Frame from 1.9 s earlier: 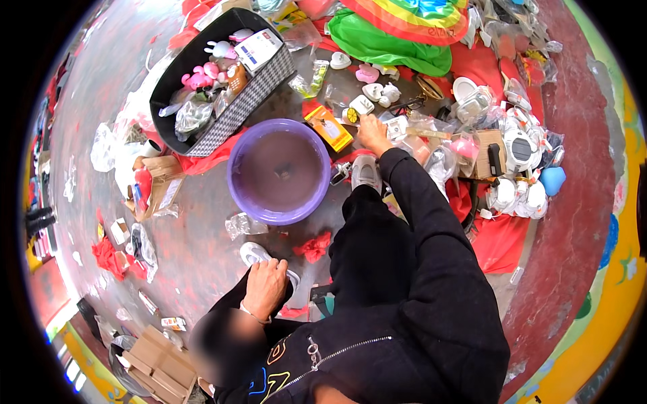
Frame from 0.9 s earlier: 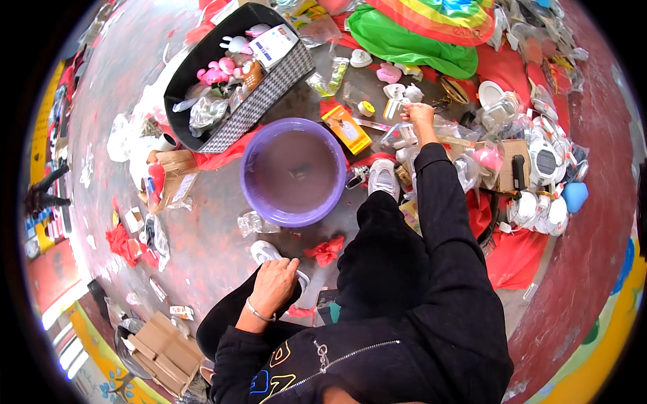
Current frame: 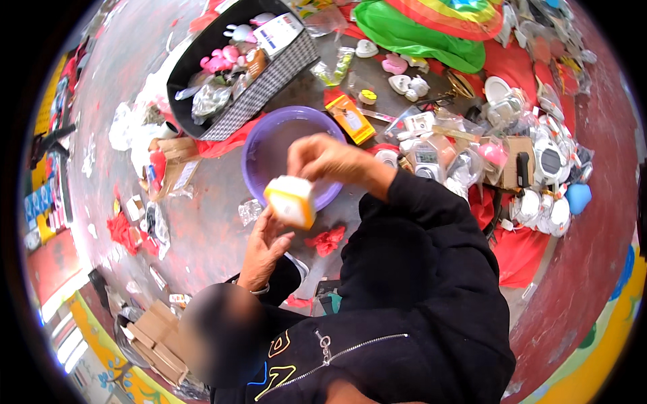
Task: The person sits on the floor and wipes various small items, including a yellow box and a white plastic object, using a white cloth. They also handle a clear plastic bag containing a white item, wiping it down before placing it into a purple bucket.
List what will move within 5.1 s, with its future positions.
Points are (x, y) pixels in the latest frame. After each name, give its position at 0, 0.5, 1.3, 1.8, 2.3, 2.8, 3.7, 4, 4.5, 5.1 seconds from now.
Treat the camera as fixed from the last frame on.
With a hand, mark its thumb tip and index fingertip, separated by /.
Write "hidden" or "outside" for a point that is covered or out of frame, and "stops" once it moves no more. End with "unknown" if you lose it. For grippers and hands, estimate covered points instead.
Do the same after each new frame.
yellow and white square plastic device: (290, 201) (284, 242) (262, 228) (254, 241) (244, 226) (221, 237) (181, 258) (150, 260) (172, 282) (156, 262)
white cloth: (457, 186) (457, 186) (457, 186) (463, 205) (525, 325) (223, 348) (150, 286) (172, 341) (191, 344) (192, 346)
left hand: (289, 235)/(279, 204) (280, 252)/(289, 227) (260, 241)/(266, 215) (251, 253)/(249, 212) (229, 233)/(239, 207) (226, 262)/(226, 238) (166, 269)/(163, 241) (142, 277)/(141, 245) (160, 291)/(140, 249) (171, 282)/(152, 243)
right hand: (303, 182)/(298, 175) (295, 220)/(284, 216) (437, 200)/(454, 179) (477, 193)/(476, 190) (617, 274)/(624, 255) (169, 249)/(160, 238) (146, 222)/(132, 204) (175, 279)/(170, 268) (160, 279)/(158, 249) (163, 266)/(164, 252)

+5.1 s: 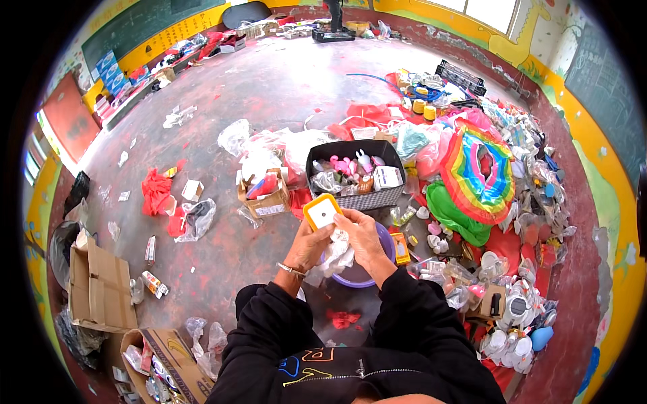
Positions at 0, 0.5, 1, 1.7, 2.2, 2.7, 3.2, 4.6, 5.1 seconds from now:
yellow and white square plastic device: (322, 213) (322, 227) (323, 217) (325, 224) (323, 217) (327, 220) (329, 216) (312, 224) (329, 244)
white cloth: (337, 252) (327, 221) (338, 227) (329, 221) (378, 233) (367, 227) (345, 255) (356, 217) (354, 224)
left hand: (331, 226)/(327, 205) (336, 234)/(335, 214) (330, 228)/(332, 212) (313, 214)/(335, 211) (331, 228)/(322, 200) (328, 229)/(321, 197) (330, 238)/(298, 188) (281, 210)/(318, 196) (321, 245)/(334, 209)
right hand: (336, 216)/(332, 214) (329, 217)/(329, 205) (339, 209)/(338, 204) (331, 214)/(332, 211) (376, 192)/(373, 191) (358, 201)/(360, 196) (334, 227)/(338, 204) (364, 188)/(361, 190) (354, 193)/(353, 192)

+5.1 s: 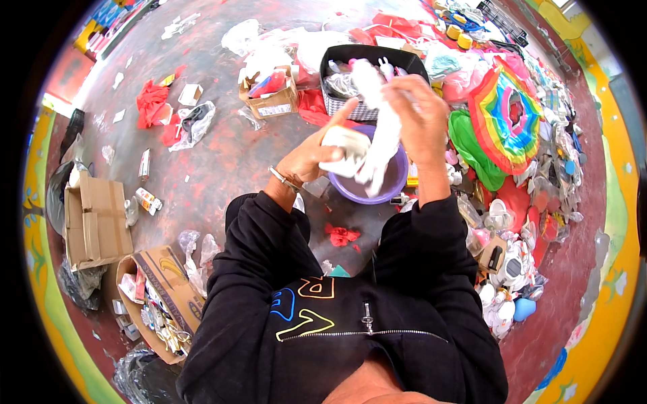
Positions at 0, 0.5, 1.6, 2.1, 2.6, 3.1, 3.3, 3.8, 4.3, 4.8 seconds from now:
yellow and white square plastic device: (345, 151) (333, 148) (308, 108) (340, 105) (323, 115) (327, 127) (345, 130) (336, 107) (313, 108) (320, 113)
white cloth: (380, 131) (381, 157) (360, 168) (343, 157) (351, 161) (353, 145) (371, 143) (329, 94) (308, 146) (355, 125)
left hand: (336, 151)/(354, 110) (307, 131)/(358, 112) (284, 95)/(312, 81) (313, 105)/(335, 99) (297, 100)/(334, 99) (346, 141)/(346, 110) (349, 142)/(356, 114) (323, 115)/(341, 112) (284, 100)/(321, 94) (294, 99)/(334, 92)
right hand: (388, 93)/(386, 90) (399, 93)/(400, 90) (371, 118)/(367, 113) (334, 125)/(341, 123) (343, 124)/(351, 123) (354, 118)/(358, 110) (394, 99)/(397, 96) (335, 133)/(329, 125) (324, 150)/(321, 147) (359, 112)/(358, 107)

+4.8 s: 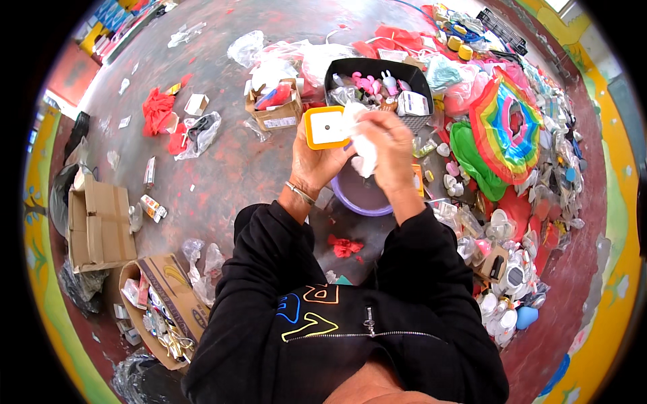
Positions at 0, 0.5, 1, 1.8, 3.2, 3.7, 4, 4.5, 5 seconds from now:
yellow and white square plastic device: (327, 127) (323, 131) (356, 81) (384, 105) stops
white cloth: (360, 139) (345, 184) (357, 125) (345, 123) (395, 131) (332, 150) (370, 136) (407, 122) (392, 125)
left hand: (302, 114)/(340, 107) (303, 114)/(341, 115) (306, 119)/(329, 118) (316, 115)/(341, 113) (373, 160)/(377, 155) (365, 176)/(374, 159) (371, 158)/(383, 151) (291, 113)/(346, 105) (291, 116)/(342, 101)
right hand: (364, 127)/(363, 122) (336, 137)/(330, 143) (371, 80)/(364, 84) (325, 123)/(328, 114) (404, 109)/(396, 114) (332, 148)/(334, 142) (371, 123)/(373, 121) (420, 105)/(410, 104) (406, 100)/(403, 101)

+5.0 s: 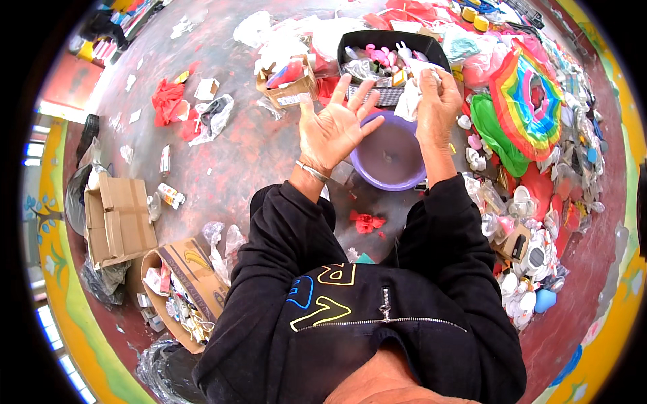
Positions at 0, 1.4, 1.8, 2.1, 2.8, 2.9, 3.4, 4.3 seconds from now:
white cloth: (411, 97) (359, 114) (398, 107) (364, 110) (380, 146) (383, 145) (377, 148) (382, 144)
left hand: (302, 92)/(356, 74) (300, 89)/(341, 74) (295, 87)/(339, 71) (297, 88)/(341, 73) (294, 88)/(340, 69) (298, 88)/(346, 69) (312, 87)/(363, 73) (317, 86)/(361, 72)
right hand: (425, 71)/(421, 71) (360, 113)/(361, 109) (403, 87)/(402, 87) (362, 118)/(360, 115) (366, 114)/(364, 114) (367, 115)/(366, 115) (366, 118)/(364, 117) (371, 117)/(366, 119)

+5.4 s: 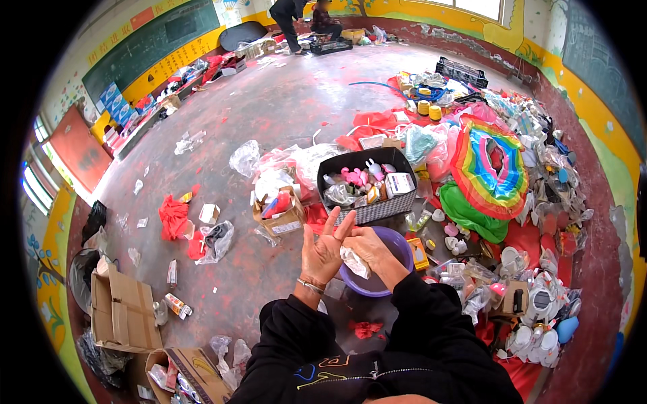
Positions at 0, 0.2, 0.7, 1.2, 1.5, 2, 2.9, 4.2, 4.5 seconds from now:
white cloth: (355, 262) (355, 261) (357, 256) (355, 260) (362, 255) (358, 221) hidden (369, 243) hidden
left hand: (305, 223)/(340, 209) (306, 222)/(340, 207) (288, 221)/(319, 200) (295, 223)/(326, 203) (296, 224)/(327, 204) (309, 227)/(346, 213) (311, 231)/(347, 221) (306, 228)/(342, 218) (321, 226)/(352, 225)
right hand: (344, 243)/(342, 246) (346, 243)/(342, 245) (345, 235)/(341, 238) (340, 241)/(339, 241) (353, 232)/(350, 236) (353, 214)/(356, 213) (359, 216)/(362, 217) (354, 230)/(355, 220) (348, 217)/(356, 210)

